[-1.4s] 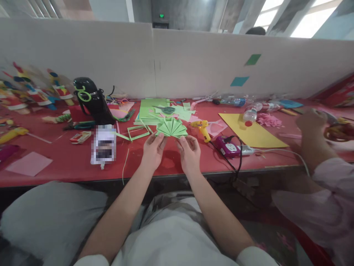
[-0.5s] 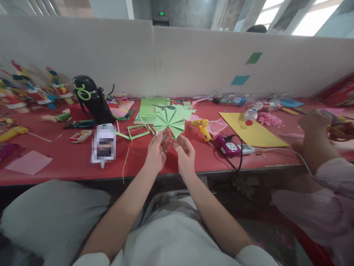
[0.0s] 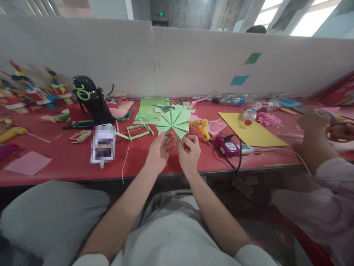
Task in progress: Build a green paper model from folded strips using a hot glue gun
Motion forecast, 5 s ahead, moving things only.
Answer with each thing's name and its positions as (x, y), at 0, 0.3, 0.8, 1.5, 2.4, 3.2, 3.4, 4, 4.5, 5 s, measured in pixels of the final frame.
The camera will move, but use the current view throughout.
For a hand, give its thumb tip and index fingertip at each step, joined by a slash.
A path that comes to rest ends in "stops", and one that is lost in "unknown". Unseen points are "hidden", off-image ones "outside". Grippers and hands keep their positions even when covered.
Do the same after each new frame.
green folded paper model: (172, 121) (173, 121) (173, 121) (173, 121) (176, 120) (166, 132) stops
left hand: (164, 131)/(168, 132) (166, 131)/(171, 134) (168, 131)/(175, 137) (171, 132)/(178, 137) (161, 135)/(160, 131) (159, 137)/(156, 138) (158, 136)/(154, 133) (166, 136)/(168, 135) (167, 135)/(168, 136) (156, 128)/(153, 131)
right hand: (178, 139)/(178, 144) (178, 142)/(174, 138) (173, 140)/(178, 135) (171, 140)/(178, 135) (183, 128)/(182, 127) (174, 135)/(178, 130) (175, 134)/(181, 131) (172, 138)/(177, 132) (173, 136)/(179, 132) (175, 134)/(180, 131)

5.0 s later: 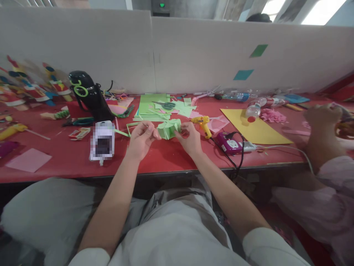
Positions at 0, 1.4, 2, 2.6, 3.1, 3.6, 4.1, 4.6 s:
green folded paper model: (169, 129) (170, 127) (169, 127) (169, 122) (165, 119) (163, 121) (169, 123) (171, 128)
left hand: (155, 125)/(152, 128) (162, 136)/(163, 138) (166, 136)/(166, 142) (167, 135)/(167, 139) (165, 131)/(165, 138) (151, 130)/(151, 137) (158, 134)/(159, 138) (157, 131)/(154, 131)
right hand: (175, 132)/(181, 128) (176, 132)/(179, 130) (171, 139)/(170, 135) (171, 137)/(166, 133) (174, 141)/(164, 132) (178, 135)/(178, 131) (179, 132)/(178, 136) (182, 133)/(179, 132)

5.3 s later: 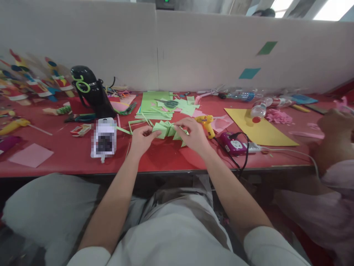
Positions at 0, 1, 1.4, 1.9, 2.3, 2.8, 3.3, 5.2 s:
green folded paper model: (170, 131) (167, 132) (165, 131) (166, 131) (171, 134) (174, 132) (179, 131) (176, 128)
left hand: (162, 132)/(152, 138) (162, 133)/(154, 139) (162, 132)/(151, 138) (162, 133)/(153, 139) (163, 134)/(155, 139) (164, 135)/(154, 141) (164, 138)/(162, 139) (160, 137)/(159, 139)
right hand: (177, 126)/(175, 126) (165, 130)/(167, 131) (165, 128)/(167, 132) (167, 126)/(169, 132) (170, 132)/(172, 137) (190, 126)/(183, 125) (201, 137)/(189, 129) unknown

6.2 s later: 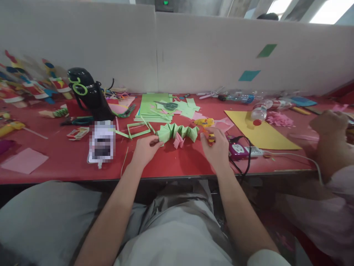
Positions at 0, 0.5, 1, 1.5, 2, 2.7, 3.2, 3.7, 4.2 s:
yellow hot glue gun: (206, 126) (209, 123) (200, 148) (183, 145) (179, 142) (179, 143) (178, 144) (177, 145) (208, 125)
left hand: (163, 143)/(161, 143) (161, 143)/(161, 141) (158, 142)/(160, 136) (159, 146)/(162, 133) (160, 146)/(162, 133) (160, 146)/(162, 132) (160, 146)/(161, 131) stops
right hand: (194, 138)/(193, 133) (204, 130)/(208, 131) (190, 153)/(192, 153) (176, 149)/(175, 148) (173, 145)/(173, 148) (173, 147)/(172, 148) (173, 149)/(175, 151) (174, 149)/(178, 152) (199, 129)/(199, 130)

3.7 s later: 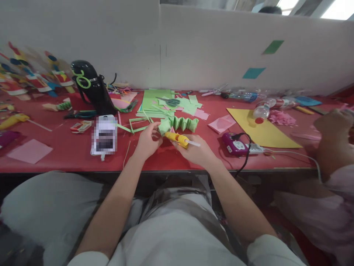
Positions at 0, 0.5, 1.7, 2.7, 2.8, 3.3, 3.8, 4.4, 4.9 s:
green folded paper model: (178, 124) (178, 124) (178, 125) (178, 124) (178, 123) (180, 122) (182, 122) (182, 121) (190, 122)
small pink folded paper piece: (179, 137) (179, 137) (179, 137) (180, 143) (179, 141) (169, 134) (169, 131) (168, 132) (166, 134)
yellow hot glue gun: (178, 139) (210, 120) stops
right hand: (175, 143)/(179, 146) (200, 123)/(200, 125) (215, 125)/(226, 117) (175, 144)/(177, 141) (174, 141)/(175, 137) (168, 135)/(171, 133) (168, 132)/(172, 131) (168, 132)/(174, 132) (164, 130)/(160, 131)

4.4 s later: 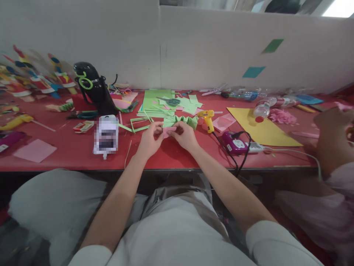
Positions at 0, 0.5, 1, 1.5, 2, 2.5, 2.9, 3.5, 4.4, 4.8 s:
green folded paper model: (182, 120) (190, 121) (195, 120) (191, 119) (181, 121) (178, 121) (177, 121) (178, 121) (175, 120) (176, 119)
small pink folded paper piece: (168, 132) (166, 133) (168, 134) (165, 133) (165, 129) (167, 130) (166, 130) (166, 129) (162, 129) (162, 128)
left hand: (163, 134)/(164, 125) (164, 135)/(159, 127) (167, 135)/(159, 127) (165, 135)/(157, 128) (165, 137)/(162, 130) (161, 135)/(160, 132) (162, 134)/(162, 137) (162, 136)/(159, 139) (159, 134)/(160, 134) (158, 132)/(155, 130)
right hand: (168, 132)/(174, 131) (164, 129)/(161, 130) (165, 128)/(164, 131) (163, 129)/(161, 132) (163, 130)/(165, 133) (172, 135)/(173, 141) (169, 136)/(170, 142) (169, 137)/(170, 142) (196, 124)/(191, 120) (206, 127)/(215, 119)

